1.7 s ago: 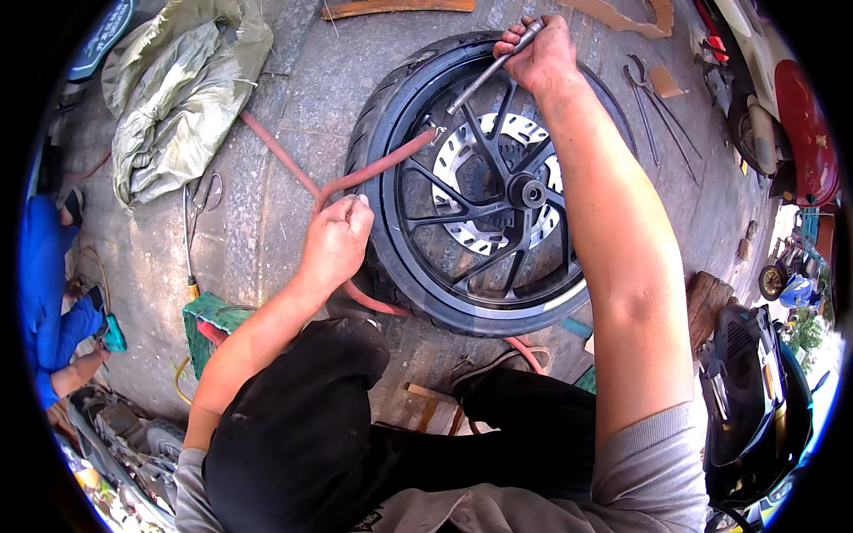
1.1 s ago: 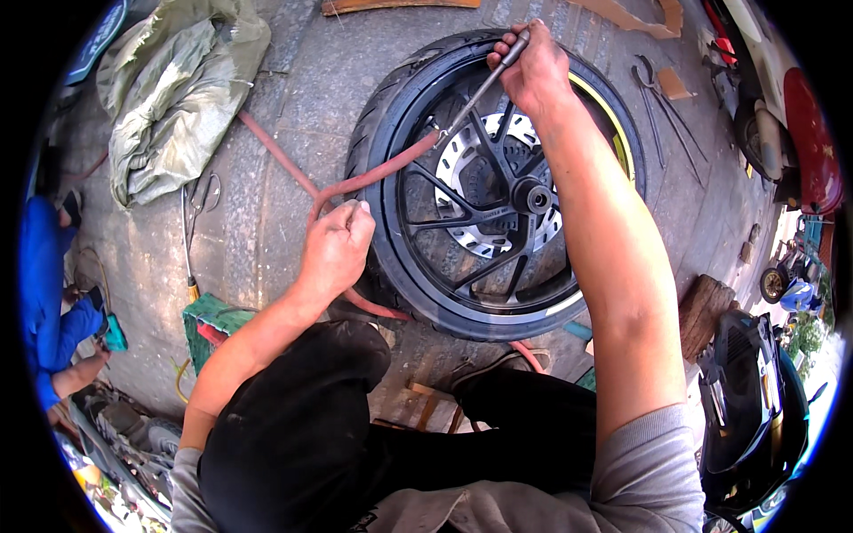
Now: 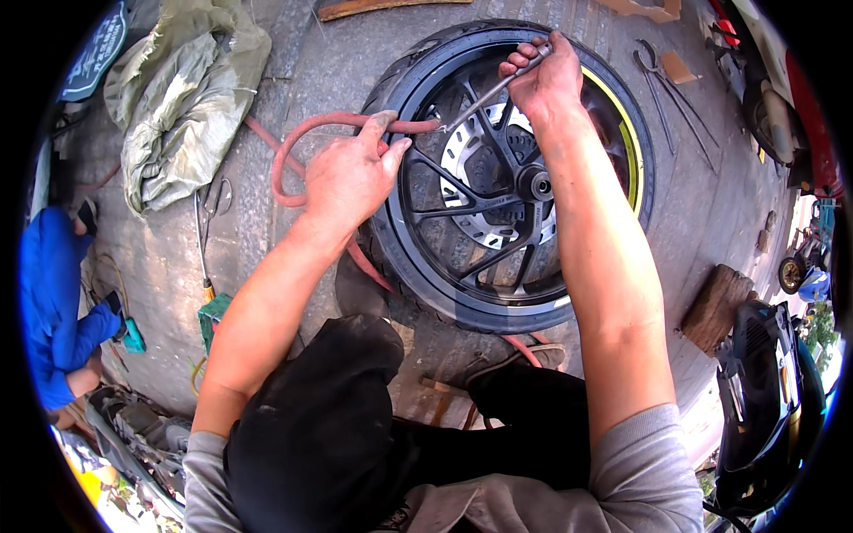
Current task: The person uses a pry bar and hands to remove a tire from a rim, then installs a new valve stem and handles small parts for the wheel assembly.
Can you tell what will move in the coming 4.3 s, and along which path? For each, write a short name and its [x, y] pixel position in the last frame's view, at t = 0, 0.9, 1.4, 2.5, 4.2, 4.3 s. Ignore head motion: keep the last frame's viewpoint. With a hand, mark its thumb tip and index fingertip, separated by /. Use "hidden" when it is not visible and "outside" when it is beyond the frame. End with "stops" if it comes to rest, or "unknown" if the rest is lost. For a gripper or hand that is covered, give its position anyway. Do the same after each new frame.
red rubber air hose: [340, 119] [326, 115] stops
long metal screwdriver: [496, 89] [523, 138] [513, 139] [509, 137] [517, 144] [519, 139]
left hand: [403, 148]/[388, 117] [392, 120]/[368, 113] [390, 123]/[368, 113] [392, 121]/[374, 109] [390, 124]/[370, 115] [389, 123]/[368, 116]
right hand: [555, 33]/[534, 41] [584, 134]/[575, 141] [545, 136]/[540, 152] [547, 148]/[540, 139] [540, 152]/[536, 150] [541, 152]/[539, 140]

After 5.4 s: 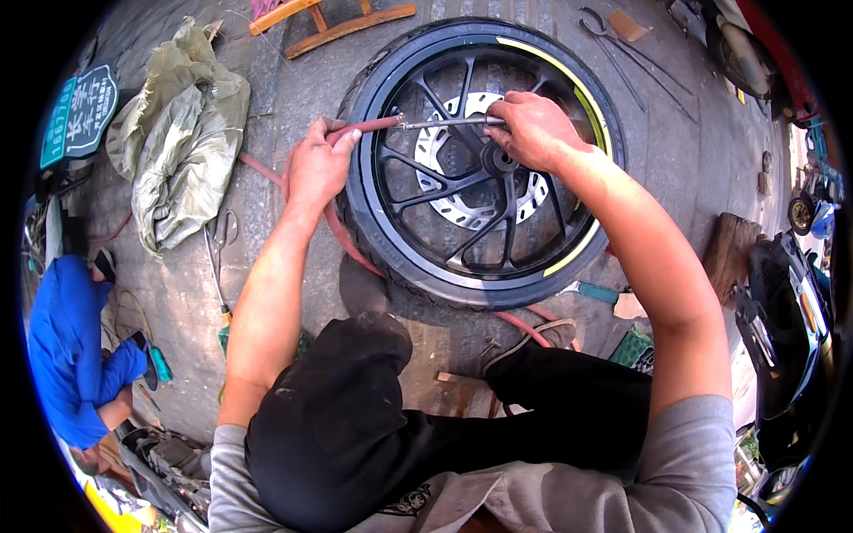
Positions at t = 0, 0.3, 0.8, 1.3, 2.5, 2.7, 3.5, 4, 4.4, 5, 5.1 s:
red rubber air hose: [336, 136] [326, 142] [315, 209] [388, 476] [487, 453] [472, 467] [437, 485] [349, 323] [300, 332] [327, 386] [328, 385]
long metal screwdriver: [460, 121] [449, 116] [479, 352] [501, 424] [501, 424] [501, 424] [477, 362] [484, 456] outside outside outside
left hand: [352, 133]/[336, 130] [342, 141]/[327, 141] [313, 217]/[307, 214] [455, 454]/[437, 360] [590, 490]/[603, 386] [560, 505]/[574, 422] outside/[563, 483] [583, 388]/[560, 342] [522, 376]/[499, 336] [519, 383]/[499, 368] [519, 381]/[497, 364]
right hand: [495, 124]/[493, 116] [493, 114]/[485, 102] [514, 344]/[504, 327] [504, 531]/[495, 447] [548, 425]/[553, 384] [508, 439]/[509, 402] [490, 353]/[480, 342] [460, 365]/[455, 350] outside unknown

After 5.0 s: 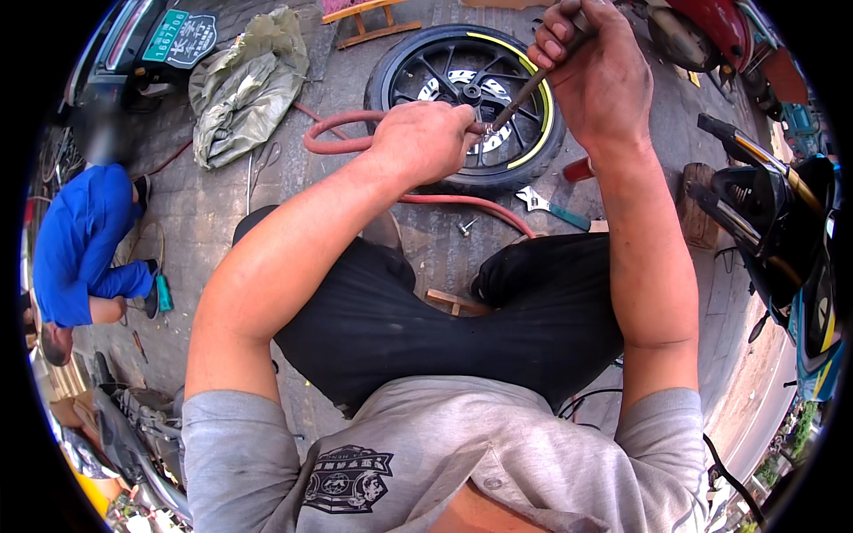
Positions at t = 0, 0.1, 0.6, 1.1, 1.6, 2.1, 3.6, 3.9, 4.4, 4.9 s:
red rubber air hose: [349, 119] [349, 122] [349, 135] [344, 137] [338, 150] [344, 145] [401, 143] [382, 142] [405, 138] [446, 163]
long metal screwdriver: [533, 83] [533, 80] [530, 74] [530, 66] [530, 69] [519, 55] [448, 250] [464, 271] stops
small metal air chuck nozzle: [467, 227] [467, 227] [467, 227] [467, 227] [467, 227] [467, 227] hidden hidden hidden [544, 92]
left hand: [470, 135]/[456, 129] [470, 134]/[455, 128] [474, 138]/[458, 133] [470, 129]/[456, 125] [468, 131]/[454, 126] [472, 131]/[455, 125] [432, 7]/[421, 9] [443, 30]/[438, 30] [461, 53]/[449, 53] [484, 107]/[476, 106]
right hand: outside/[573, 12] outside/[572, 12] [588, 2]/[564, 12] [537, 8]/[536, 1] [539, 11]/outside [532, 14]/[522, 4] [453, 260]/[457, 255] [456, 241]/[456, 231] [442, 236]/[442, 229] [559, 104]/[560, 78]

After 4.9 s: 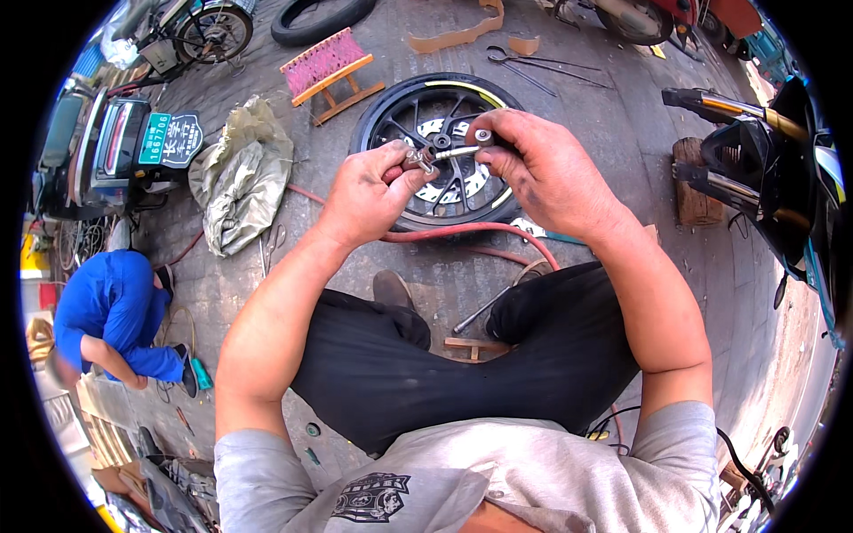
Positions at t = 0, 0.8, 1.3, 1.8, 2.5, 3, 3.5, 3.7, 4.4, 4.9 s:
red rubber air hose: [407, 236] [340, 173] [418, 285] [418, 285] [420, 265] [335, 219] [402, 267] [411, 280] [414, 235] [432, 160]
small metal air chuck nozzle: [472, 145] [451, 194] [431, 197] [423, 182] [425, 157] [431, 163] [650, 111] stops
left hand: [427, 174]/[422, 174] [430, 205]/[423, 194] [435, 226]/[430, 225] [436, 213]/[427, 212] [421, 182]/[429, 182] [434, 186]/[426, 184] [435, 188]/[425, 186] [445, 198]/[435, 193] [401, 203]/[387, 199] [485, 190]/[472, 183]
right hand: [483, 155]/[478, 129] [464, 184]/[455, 181] [453, 200]/[431, 180] [438, 184]/[418, 164] [417, 169]/[444, 137] [433, 151]/[456, 163] [424, 158]/[445, 177] [427, 170]/[450, 185] [601, 155]/[609, 157] [622, 128]/[645, 125]

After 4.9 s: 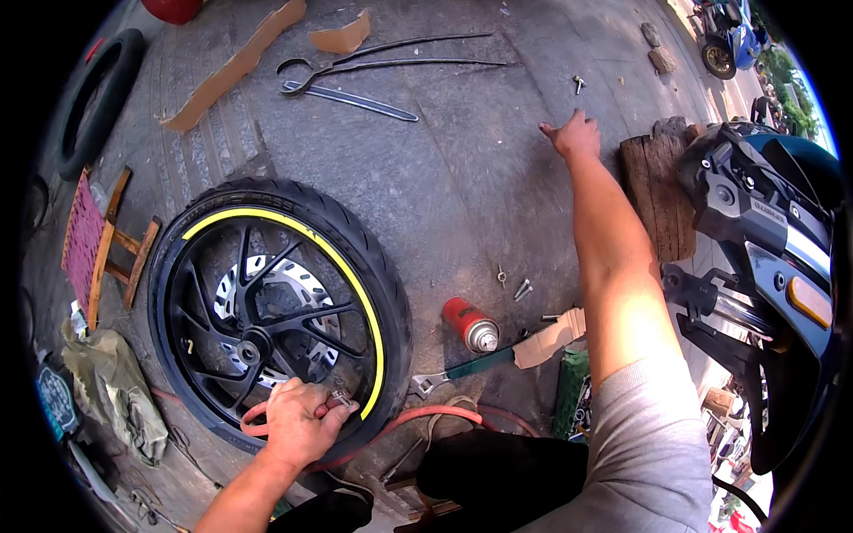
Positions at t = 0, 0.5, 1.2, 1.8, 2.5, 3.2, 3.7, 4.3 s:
red rubber air hose: [253, 416] [273, 408] [273, 416] [274, 409] outside outside outside outside
small metal air chuck nozzle: [578, 84] [578, 84] [566, 86] [532, 133] outside hidden hidden outside
left hand: [343, 412]/[321, 417] [362, 373]/[346, 380] [365, 371]/[347, 380] [370, 362]/[350, 371] [278, 502]/[270, 505] outside outside outside
right hand: [539, 128]/[576, 112] [538, 135]/[573, 90] [538, 114]/[570, 101] [527, 136]/[537, 130] [406, 524]/[407, 496] outside outside outside

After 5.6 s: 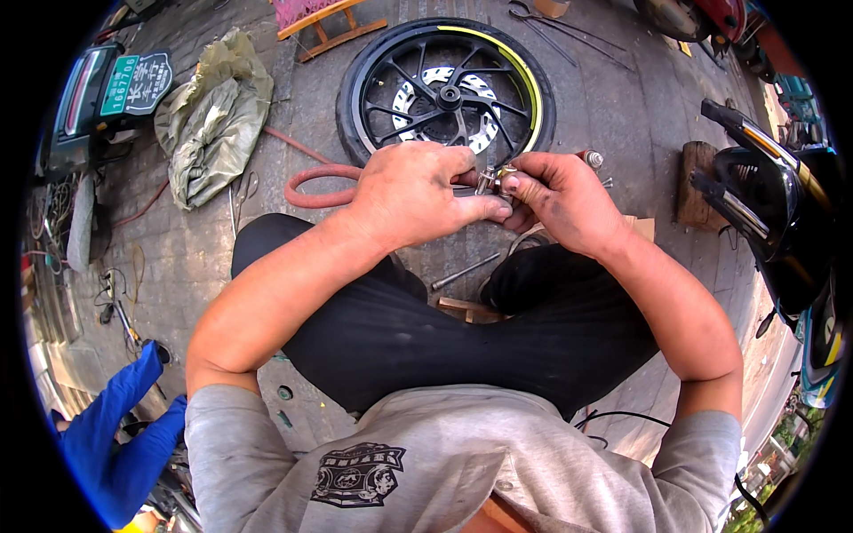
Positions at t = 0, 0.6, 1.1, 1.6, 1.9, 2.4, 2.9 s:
red rubber air hose: [324, 172] [318, 160] [305, 137] [327, 138] [324, 132] [341, 122] [356, 114]
long metal screwdriver: [465, 270] [465, 270] [465, 270] [456, 271] [450, 271] [604, 127] [573, 137]
small metal air chuck nozzle: [504, 176] [496, 188] [490, 127] [505, 168] [490, 128] [496, 166] [500, 186]
left hand: [495, 215]/[456, 183] [496, 217]/[447, 177] [489, 159]/[440, 135] [516, 194]/[469, 169] [499, 155]/[448, 139] [497, 188]/[460, 159] [493, 207]/[462, 171]
right hand: [504, 177]/[496, 190] [503, 167]/[493, 198] [486, 189]/[497, 230] [428, 285]/[430, 281] [441, 254]/[441, 243] [663, 113]/[656, 92] [621, 115]/[617, 100]

